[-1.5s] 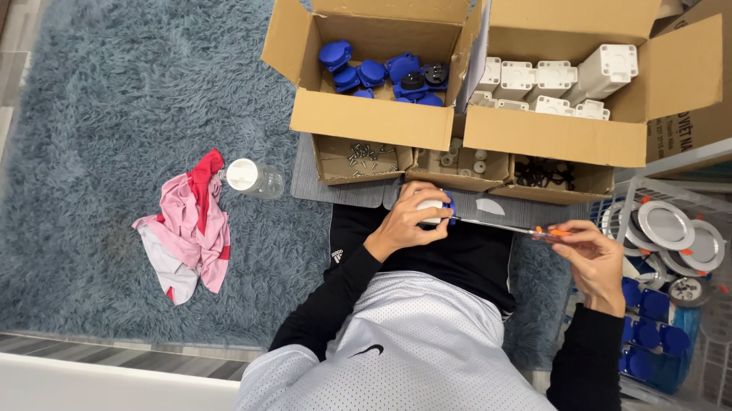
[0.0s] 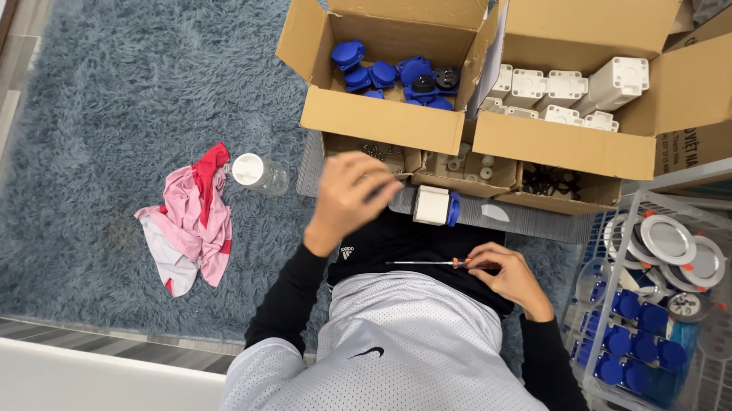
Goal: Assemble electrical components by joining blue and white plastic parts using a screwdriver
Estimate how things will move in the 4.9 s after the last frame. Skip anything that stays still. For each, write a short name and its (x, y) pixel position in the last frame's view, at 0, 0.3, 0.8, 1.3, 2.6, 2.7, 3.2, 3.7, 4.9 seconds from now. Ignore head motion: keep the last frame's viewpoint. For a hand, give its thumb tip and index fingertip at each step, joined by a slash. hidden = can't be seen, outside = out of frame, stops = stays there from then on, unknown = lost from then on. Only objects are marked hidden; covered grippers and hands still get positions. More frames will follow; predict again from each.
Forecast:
blue socket cover with black core: (454, 209) (452, 211) (453, 211) (450, 214) (448, 235) (448, 237) (417, 206) (392, 193) (388, 189)
thin black rubber gasket: hidden hidden hidden hidden (464, 233) (465, 235) (561, 210) (614, 186) hidden
left hand: (396, 182)/(391, 181) (449, 229)/(455, 208) (441, 231)/(462, 206) (450, 236)/(460, 208) (455, 264)/(453, 227) (454, 264)/(452, 228) (425, 228)/(413, 194) (383, 203)/(395, 176) (374, 182)/(398, 170)
right hand: (468, 275)/(466, 267) (453, 270)/(451, 258) (464, 245)/(463, 239) (457, 237)/(468, 216) (470, 227)/(468, 216) (470, 228)/(468, 216) (574, 212)/(573, 206) (631, 195)/(637, 186) (464, 261)/(450, 249)

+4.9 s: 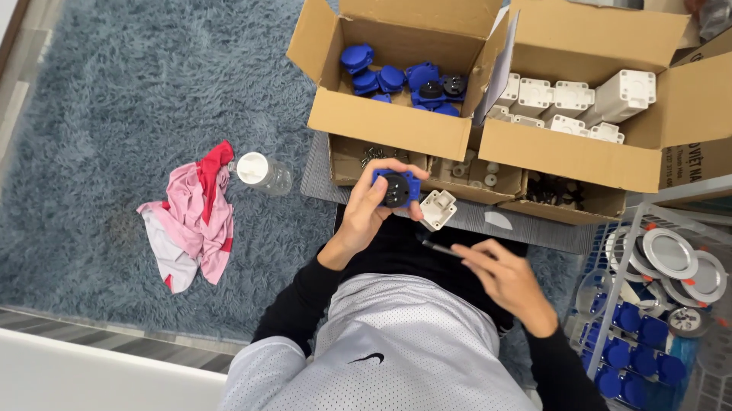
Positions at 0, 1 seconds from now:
orange-handled screwdriver: (460, 255) (502, 214)
blue socket cover with black core: (396, 188) (414, 190)
left hand: (381, 181)/(405, 170) (409, 181)/(429, 176)
right hand: (466, 265)/(453, 252) (493, 205)/(471, 201)

